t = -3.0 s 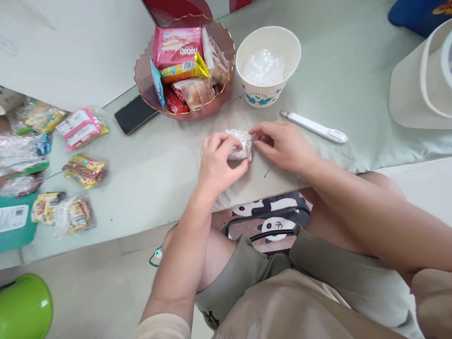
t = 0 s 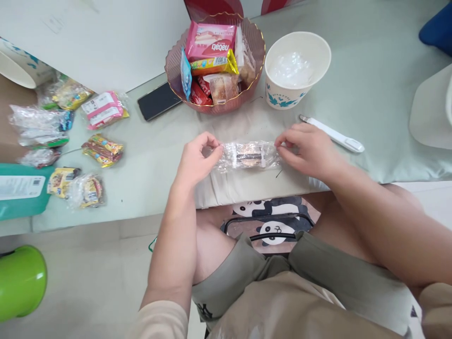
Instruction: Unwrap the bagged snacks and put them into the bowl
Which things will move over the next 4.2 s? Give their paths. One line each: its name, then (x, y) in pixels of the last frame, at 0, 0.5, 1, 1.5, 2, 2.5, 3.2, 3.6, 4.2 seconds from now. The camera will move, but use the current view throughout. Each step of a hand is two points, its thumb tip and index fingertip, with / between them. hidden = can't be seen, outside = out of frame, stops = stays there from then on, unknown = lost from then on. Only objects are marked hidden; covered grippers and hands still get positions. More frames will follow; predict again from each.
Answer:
clear plastic wrap sheet: (246, 156) (249, 151) (256, 160) (254, 180) (254, 166) (238, 169) (224, 172) (230, 164) (245, 168)
small black-and-white biscuit packet: (249, 155) (255, 151) (253, 155) (256, 160) (256, 160) (244, 159) (243, 161) (268, 129) (249, 65)
left hand: (220, 148)/(218, 150) (222, 147)/(222, 150) (216, 175)/(212, 185) (224, 182)/(220, 162) (225, 153)/(228, 159) (213, 151)/(207, 141) (188, 135)/(192, 147) (186, 139)/(186, 153) (194, 141)/(191, 154)
right hand: (279, 150)/(274, 144) (292, 137)/(284, 139) (292, 177)/(285, 182) (286, 169)/(282, 164) (281, 157)/(267, 135) (275, 166)/(248, 151) (241, 169)/(230, 148) (252, 141)/(250, 110) (247, 73)/(234, 79)

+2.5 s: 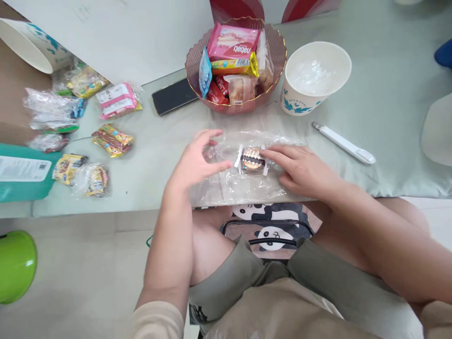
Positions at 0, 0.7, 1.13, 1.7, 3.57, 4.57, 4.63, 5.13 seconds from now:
clear plastic wrap sheet: (247, 169) (233, 171) (241, 163) (256, 168) (261, 167) (261, 174) (261, 174) (266, 171)
small black-and-white biscuit packet: (253, 160) (253, 162) (289, 131) (275, 68) (263, 84) stops
left hand: (225, 150)/(218, 139) (201, 132)/(204, 144) (198, 135)/(197, 149) (206, 138)/(202, 151) (213, 141)/(212, 144) (228, 139)/(221, 150) (230, 144)/(219, 152) (225, 157)/(214, 150)
right hand: (284, 170)/(259, 152) (250, 169)/(240, 148) (268, 142)/(267, 111) (267, 75)/(253, 80) (321, 116)/(321, 127) (290, 136)/(293, 142) (292, 134)/(296, 140) (303, 133)/(305, 139)

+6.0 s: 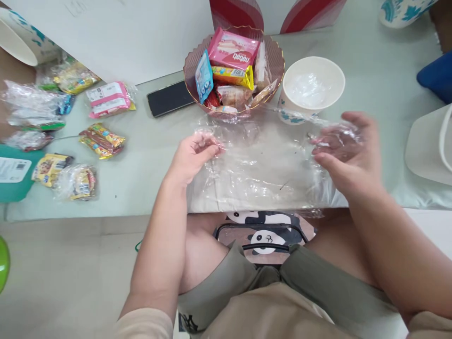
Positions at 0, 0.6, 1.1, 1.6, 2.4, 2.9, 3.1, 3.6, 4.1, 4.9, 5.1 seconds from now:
clear plastic wrap sheet: (267, 160) (265, 158) (267, 158) (269, 163) (263, 166) (263, 163) (252, 161) (248, 174) (239, 178) (228, 182) (223, 188)
left hand: (223, 148)/(213, 146) (216, 134)/(210, 130) (210, 136)/(201, 142) (215, 147)/(210, 150) (215, 140)/(213, 138) (208, 144)/(203, 143) (214, 144)/(210, 138) (197, 138)/(200, 136) (212, 142)/(208, 146) (196, 156)/(197, 158) (191, 169)/(188, 172)
right hand: (309, 156)/(333, 127) (309, 145)/(312, 142) (311, 159)/(338, 128) (318, 150)/(317, 159) (314, 146)/(305, 142) (313, 154)/(316, 153) (293, 168)/(293, 154) (302, 185)/(288, 191) (290, 203)/(282, 205) (277, 209)/(264, 204) (270, 210)/(262, 197)

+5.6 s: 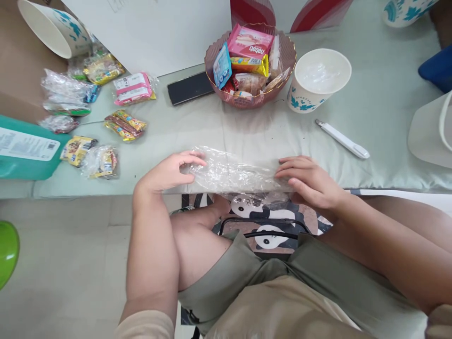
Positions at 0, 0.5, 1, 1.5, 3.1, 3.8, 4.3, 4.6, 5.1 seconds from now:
clear plastic wrap sheet: (237, 175) (258, 143) (271, 134) (292, 178) (296, 137) (294, 132) (294, 135) (297, 131) (311, 118)
left hand: (199, 177)/(205, 169) (215, 136)/(208, 123) (220, 142)/(210, 119) (271, 181)/(272, 172) (266, 150)/(272, 124) (277, 143)/(271, 138) (266, 139)/(265, 140) (270, 146)/(268, 131) (296, 144)/(290, 137)
right hand: (289, 180)/(276, 181) (304, 145)/(314, 124) (304, 142)/(313, 134) (313, 164)/(302, 151) (310, 135)/(302, 124) (287, 148)/(286, 144) unknown

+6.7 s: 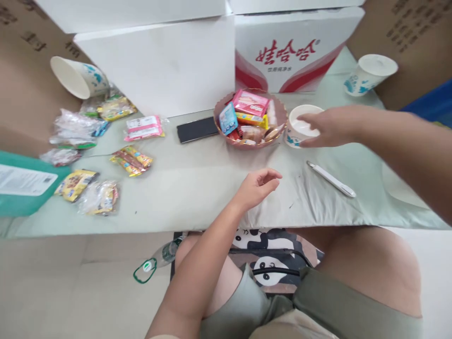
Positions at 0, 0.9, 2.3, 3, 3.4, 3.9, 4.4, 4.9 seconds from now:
clear plastic wrap sheet: (302, 126) hidden (310, 121) stops
white utility knife: (333, 180) hidden (315, 182) (302, 192) (327, 223) (333, 175) (342, 166) (342, 166)
bundle of yellow and red snack bars: (132, 161) (137, 160) (282, 182) (279, 179) (285, 182) (286, 188) (286, 190) (282, 186)
clear plastic wrap sheet: (132, 161) (138, 159) (282, 183) (279, 179) (284, 182) (285, 188) (287, 190) (292, 188)
right hand: (295, 144)/(298, 127) (145, 173)/(139, 161) (309, 180)/(299, 177) (285, 186)/(284, 179) (310, 214)/(306, 213) (334, 178)/(320, 169) (307, 192)/(291, 183) (327, 192)/(318, 197)

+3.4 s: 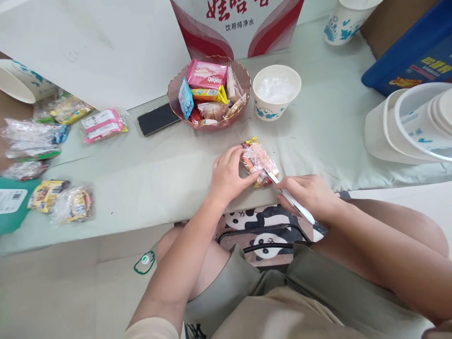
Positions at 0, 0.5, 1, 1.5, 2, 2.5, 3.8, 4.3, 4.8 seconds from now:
white utility knife: (292, 201) (305, 148) (305, 136) stops
bundle of yellow and red snack bars: (259, 163) (262, 169) (260, 171) (256, 167) (253, 165) (256, 158) (237, 158) (234, 174) (234, 174)
clear plastic wrap sheet: (259, 163) (264, 168) (264, 170) (268, 167) (265, 162) (258, 157) (228, 156) (229, 160) (243, 150)
left hand: (255, 172)/(246, 152) (246, 168)/(246, 161) (244, 167)/(243, 172) (239, 162)/(235, 161) (208, 154)/(202, 154) (219, 149)/(217, 152) (192, 137)/(202, 143) (177, 133)/(187, 137) (202, 135)/(193, 138)
right hand: (281, 193)/(278, 192) (309, 151)/(296, 143) (277, 170)/(261, 163) (300, 167)/(293, 174) (313, 156)/(302, 156) (295, 147)/(285, 151) (264, 140)/(254, 136) (275, 141)/(272, 142) (269, 165)/(262, 158)

